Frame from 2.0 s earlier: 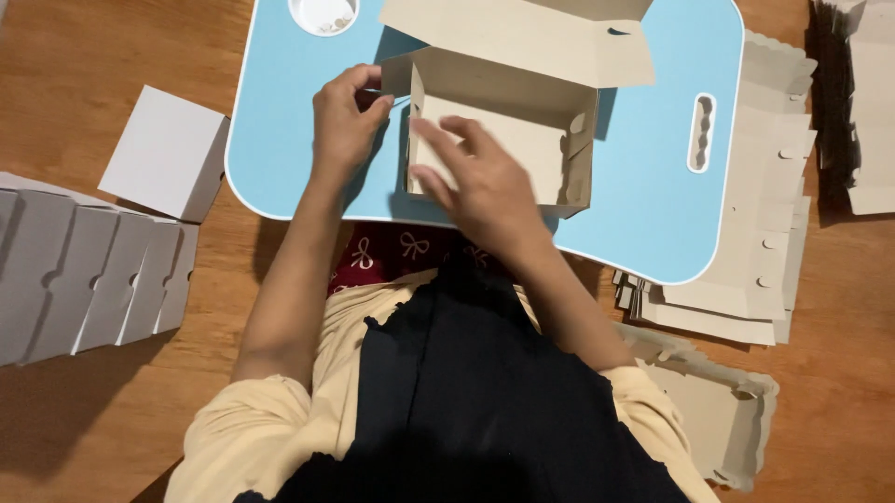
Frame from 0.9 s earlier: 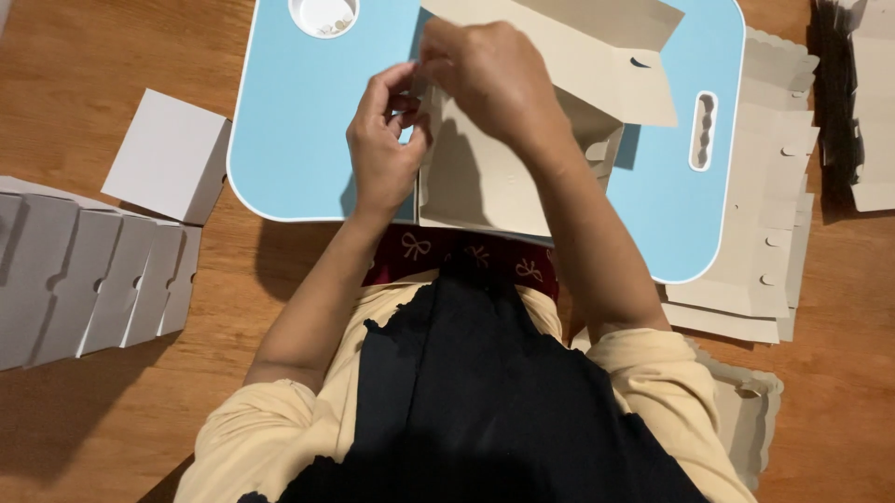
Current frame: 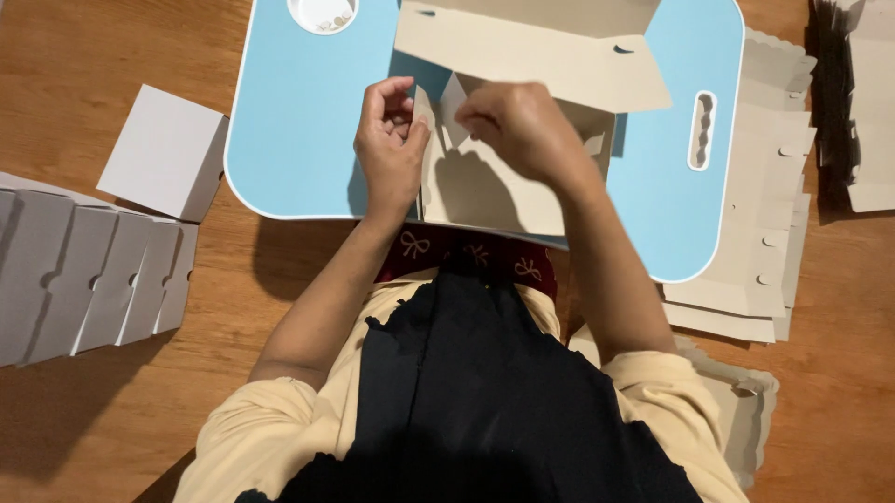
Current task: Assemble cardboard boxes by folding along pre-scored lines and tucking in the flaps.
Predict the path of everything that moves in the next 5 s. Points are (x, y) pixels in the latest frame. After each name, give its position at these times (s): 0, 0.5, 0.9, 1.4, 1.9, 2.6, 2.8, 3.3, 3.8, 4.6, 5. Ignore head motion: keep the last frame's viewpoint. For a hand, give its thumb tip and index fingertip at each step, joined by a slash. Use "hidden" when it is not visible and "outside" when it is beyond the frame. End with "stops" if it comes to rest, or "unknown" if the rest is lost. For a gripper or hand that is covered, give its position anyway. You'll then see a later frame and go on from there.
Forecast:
white cardboard box with hinged lid: (520, 123) (525, 126) (539, 129) (544, 129) (542, 128) (539, 126) (539, 126) (540, 129) (536, 121) stops
left hand: (421, 117)/(413, 85) (423, 126)/(438, 111) (441, 131)/(452, 121) (460, 143)/(467, 127) (456, 144)/(466, 128) (452, 143)/(460, 125) (459, 146)/(466, 127) (458, 130)/(455, 112) (394, 107)/(375, 76) (437, 123)/(429, 139) (383, 43)/(399, 84)
right hand: (465, 120)/(461, 122) (471, 105)/(483, 95) (489, 141)/(490, 100) (498, 151)/(489, 122) (487, 157)/(483, 120) (479, 151)/(476, 124) (474, 159)/(469, 129) (464, 161)/(454, 126) (653, 93)/(657, 62) (596, 144)/(607, 123) (688, 103)/(665, 88)

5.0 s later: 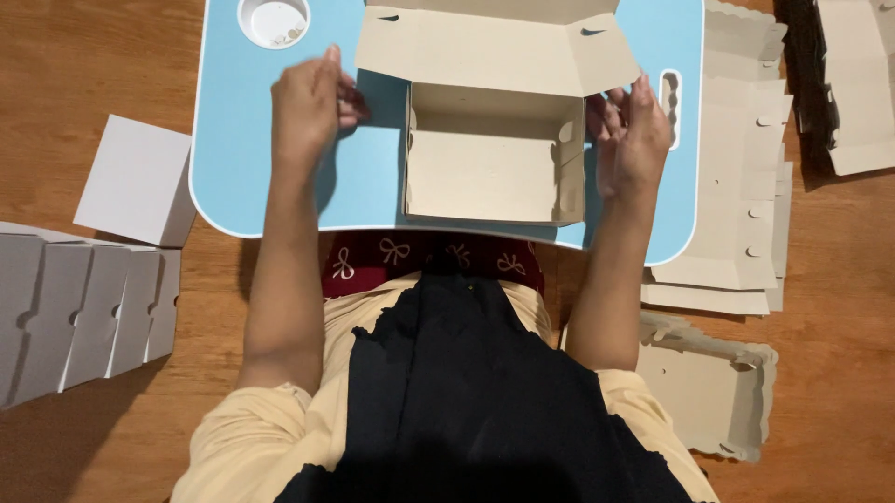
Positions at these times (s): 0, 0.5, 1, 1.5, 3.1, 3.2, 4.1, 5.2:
white cardboard box with hinged lid: (495, 109) (502, 108) (504, 112) (504, 113) (493, 123) stops
left hand: (333, 48)/(357, 89) (403, 49)/outside (397, 6)/(389, 31) (381, 35)/(380, 11) outside (388, 9)/outside (425, 10)/(424, 5) unknown
right hand: (644, 80)/(622, 67) (587, 67)/(610, 24) (559, 79)/(561, 58) (554, 80)/(555, 62) (549, 76)/(540, 64) (547, 77)/(539, 65) (540, 82)/(531, 68) (613, 55)/(625, 17)

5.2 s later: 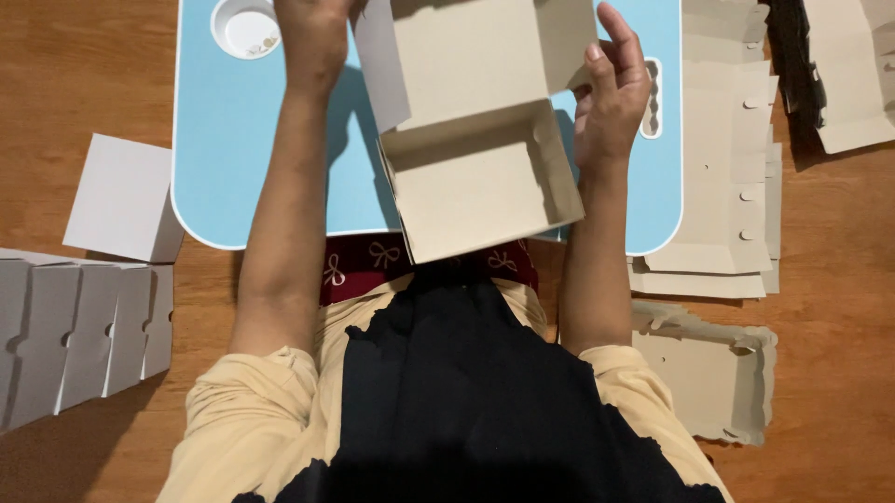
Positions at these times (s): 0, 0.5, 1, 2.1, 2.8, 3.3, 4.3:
white cardboard box with hinged lid: (473, 126) (455, 94) (456, 95) (437, 74) (437, 82) stops
right hand: (592, 49)/(602, 10) (599, 73)/(609, 39) (625, 72)/(624, 87) (574, 132)/(568, 118) (554, 116)/(550, 107) (554, 111)/(550, 110) (553, 116)/(549, 116)

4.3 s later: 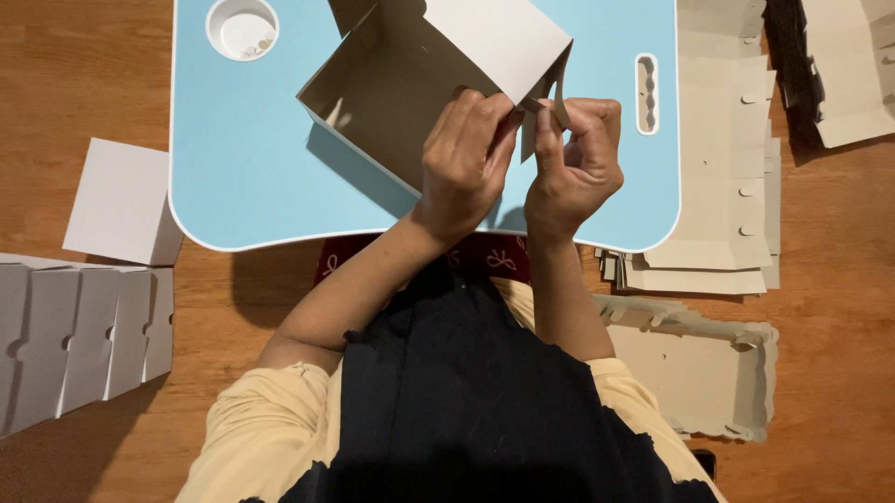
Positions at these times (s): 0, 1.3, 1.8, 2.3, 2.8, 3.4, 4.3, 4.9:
white cardboard box with hinged lid: (434, 77) (421, 74) (430, 72) (425, 73) (436, 79) (496, 104) stops
left hand: (516, 110)/(512, 110) (503, 106)/(489, 116) (488, 104)/(488, 124) (495, 105)/(495, 107) (502, 136)/(522, 106) (431, 155)/(335, 47) (422, 125)/(434, 122) (411, 123)/(420, 121)
right hand: (546, 109)/(542, 109) (532, 103)/(524, 122) (517, 100)/(517, 126) (525, 116)/(536, 120) (527, 112)/(533, 107) (631, 53)/(627, 44) (455, 121)/(447, 111) (449, 128)/(447, 117)

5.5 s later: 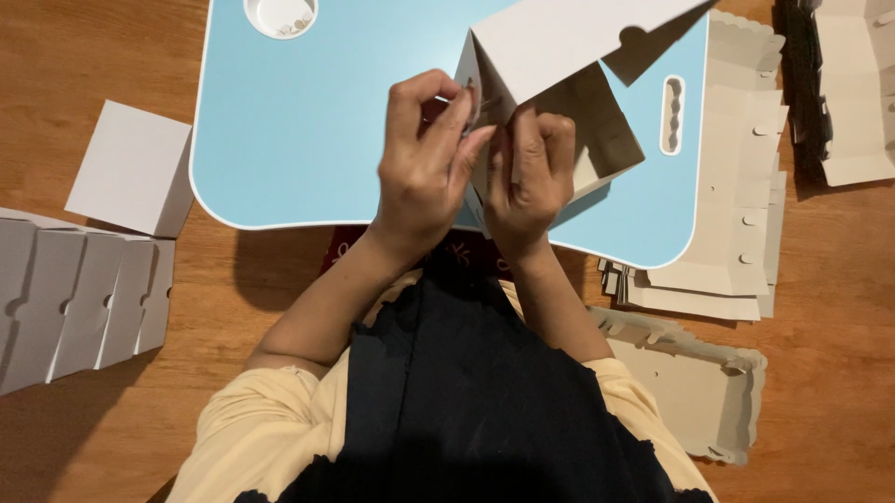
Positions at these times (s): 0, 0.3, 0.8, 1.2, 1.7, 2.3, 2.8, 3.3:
white cardboard box with hinged lid: (557, 101) (558, 99) (568, 104) (563, 124) (514, 127) (525, 154) (501, 172) (505, 163)
left hand: (485, 119)/(472, 86) (481, 119)/(475, 110) (476, 120)/(443, 59) (453, 138)/(442, 32) (409, 114)/(429, 67) (428, 103)/(447, 68) (393, 134)/(423, 84) (455, 205)/(471, 154)
right hand: (507, 126)/(520, 104) (498, 128)/(504, 117) (504, 145)/(497, 109) (690, 140)/(777, 100) (588, 183)/(631, 89) (597, 160)/(612, 108) (614, 163)/(599, 121) (576, 237)/(567, 196)

